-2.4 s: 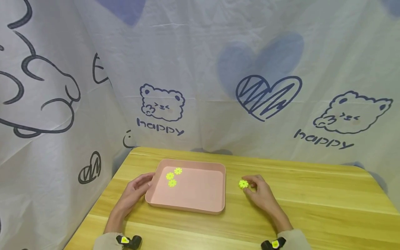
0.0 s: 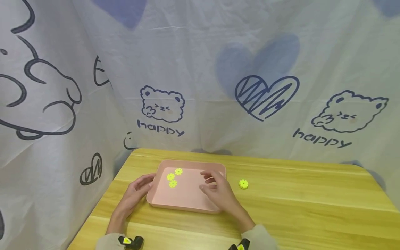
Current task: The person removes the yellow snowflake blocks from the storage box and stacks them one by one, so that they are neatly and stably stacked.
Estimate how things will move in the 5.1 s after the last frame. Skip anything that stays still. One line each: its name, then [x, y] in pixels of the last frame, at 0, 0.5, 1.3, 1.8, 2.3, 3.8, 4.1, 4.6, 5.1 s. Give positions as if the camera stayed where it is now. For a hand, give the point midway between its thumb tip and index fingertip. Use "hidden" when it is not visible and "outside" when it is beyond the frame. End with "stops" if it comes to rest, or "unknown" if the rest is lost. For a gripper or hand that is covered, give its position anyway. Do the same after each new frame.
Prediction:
yellow snowflake block: [173, 183] [173, 183] [173, 183] [177, 184] [185, 184] [219, 186] [227, 183] [237, 179] [246, 179]
right hand: [200, 177] [179, 177] [174, 181] [178, 181] [184, 180] [216, 184] [223, 180] [233, 177] [241, 177]

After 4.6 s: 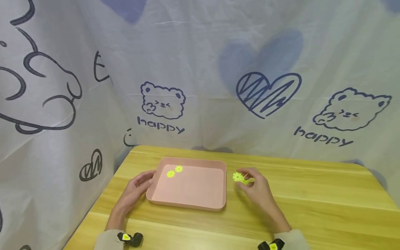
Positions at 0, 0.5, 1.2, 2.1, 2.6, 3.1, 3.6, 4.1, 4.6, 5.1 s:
yellow snowflake block: [238, 177] [246, 177] [245, 179] stops
right hand: [233, 175] [241, 175] [241, 177] [240, 178] [240, 178] [240, 178] [240, 178] [241, 175] [229, 171] [202, 169]

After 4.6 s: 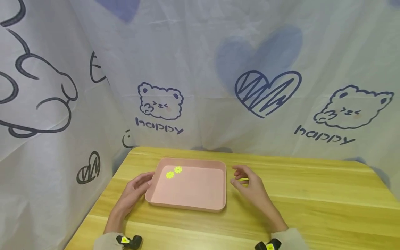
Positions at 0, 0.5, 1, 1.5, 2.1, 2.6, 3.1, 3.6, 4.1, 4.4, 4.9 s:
yellow snowflake block: [178, 169] [178, 169] [178, 169] [178, 170] [180, 176] [180, 177] [189, 176] [203, 177] [211, 176] [218, 177] [230, 179]
right hand: [228, 172] [201, 170] [183, 169] [177, 168] [179, 173] [180, 173] [189, 172] [202, 172] [209, 173] [215, 174] [226, 176]

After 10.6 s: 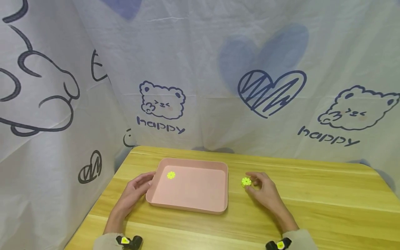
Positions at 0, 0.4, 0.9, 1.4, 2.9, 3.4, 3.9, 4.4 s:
yellow snowflake block: [171, 175] [171, 175] [171, 175] [171, 175] [175, 176] [181, 174] [193, 177] [207, 181]
right hand: [242, 177] [235, 176] [203, 176] [181, 171] [175, 172] [181, 169] [192, 171] [205, 176]

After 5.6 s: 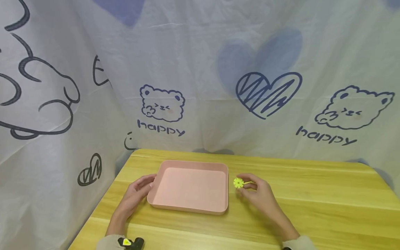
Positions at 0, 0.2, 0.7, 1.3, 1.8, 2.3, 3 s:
yellow snowflake block: [238, 183] [243, 180] [250, 180] [247, 180] stops
right hand: [235, 181] [239, 179] [246, 177] [245, 178] stops

